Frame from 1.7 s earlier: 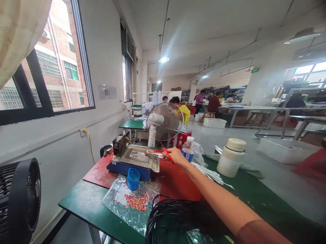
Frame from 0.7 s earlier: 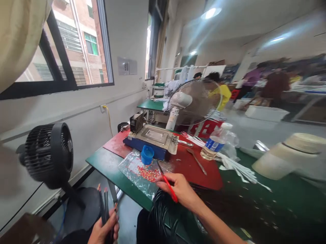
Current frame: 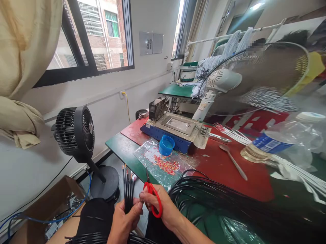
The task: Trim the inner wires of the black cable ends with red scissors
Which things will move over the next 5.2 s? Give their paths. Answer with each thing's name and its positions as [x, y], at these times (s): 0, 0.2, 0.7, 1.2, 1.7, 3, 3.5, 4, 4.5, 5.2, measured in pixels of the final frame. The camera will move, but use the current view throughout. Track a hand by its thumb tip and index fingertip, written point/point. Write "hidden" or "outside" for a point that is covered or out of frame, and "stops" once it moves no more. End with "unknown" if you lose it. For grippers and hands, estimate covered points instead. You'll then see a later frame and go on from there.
red-handled scissors: [152, 196] [151, 199] [145, 209] [146, 209] [151, 197] [148, 201] [149, 199] [149, 202] [147, 203] [147, 205]
bunch of black cables: [128, 195] [118, 192] [115, 187] [117, 187] [125, 194] stops
left hand: [140, 200]/[139, 207] [130, 192]/[132, 194] [129, 189]/[128, 191] [130, 190]/[130, 191] [137, 200]/[137, 201] [136, 198]/[137, 205] [134, 199]/[136, 209] [135, 201]/[136, 212] [135, 198]/[136, 209] [135, 203]/[137, 211]
right hand: [141, 191]/[144, 198] [140, 194]/[141, 198] [134, 208]/[147, 213] [134, 206]/[152, 211] [141, 190]/[143, 204] [138, 197]/[141, 209] [141, 192]/[144, 207] [139, 197]/[142, 210] [139, 198]/[139, 211] [138, 196]/[138, 214]

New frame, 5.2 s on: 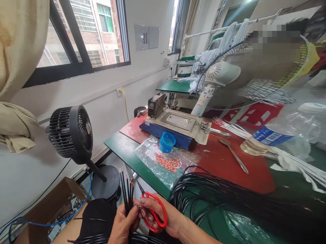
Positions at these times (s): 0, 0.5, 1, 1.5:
left hand: [138, 205]/[140, 212] [135, 200]/[138, 204] [133, 199]/[134, 195] [135, 202]/[134, 198]
right hand: [140, 198]/[142, 216] [138, 208]/[143, 212] [139, 204]/[143, 208] [139, 201]/[141, 207]

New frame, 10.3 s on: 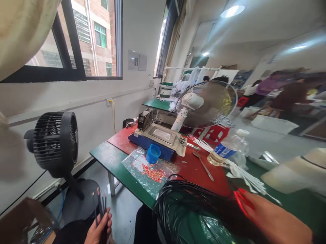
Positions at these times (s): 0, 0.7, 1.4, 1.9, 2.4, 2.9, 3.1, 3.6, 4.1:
red-handled scissors: [243, 202] [140, 211] [142, 211] [138, 220] [139, 218] [143, 209] [141, 213] [144, 213] [142, 215]
bunch of black cables: [101, 211] [115, 217] [110, 204] [110, 201] [110, 201] [120, 206] stops
left hand: [111, 213]/[110, 209] [126, 224]/[126, 227] [120, 204]/[120, 207] [120, 202]/[118, 203] [119, 203]/[120, 203] [131, 210]/[131, 216] [129, 210]/[129, 218] [130, 215]/[131, 223] [128, 211]/[128, 217]
right hand: [233, 194]/[234, 199] [128, 210]/[131, 215] [130, 210]/[130, 211] [126, 218]/[140, 223] [128, 212]/[140, 223] [132, 205]/[134, 218] [130, 212]/[133, 221] [134, 208]/[136, 225] [131, 213]/[133, 222]

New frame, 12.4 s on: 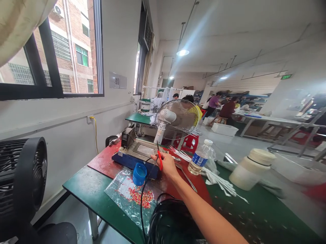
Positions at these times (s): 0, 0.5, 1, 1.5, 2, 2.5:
red-handled scissors: [160, 160] [155, 175] [130, 233] outside outside outside
single black cable: [142, 200] [146, 213] outside hidden hidden hidden
right hand: [152, 154]/[154, 161] [149, 169]/[149, 171] [128, 223]/[131, 232] outside outside outside

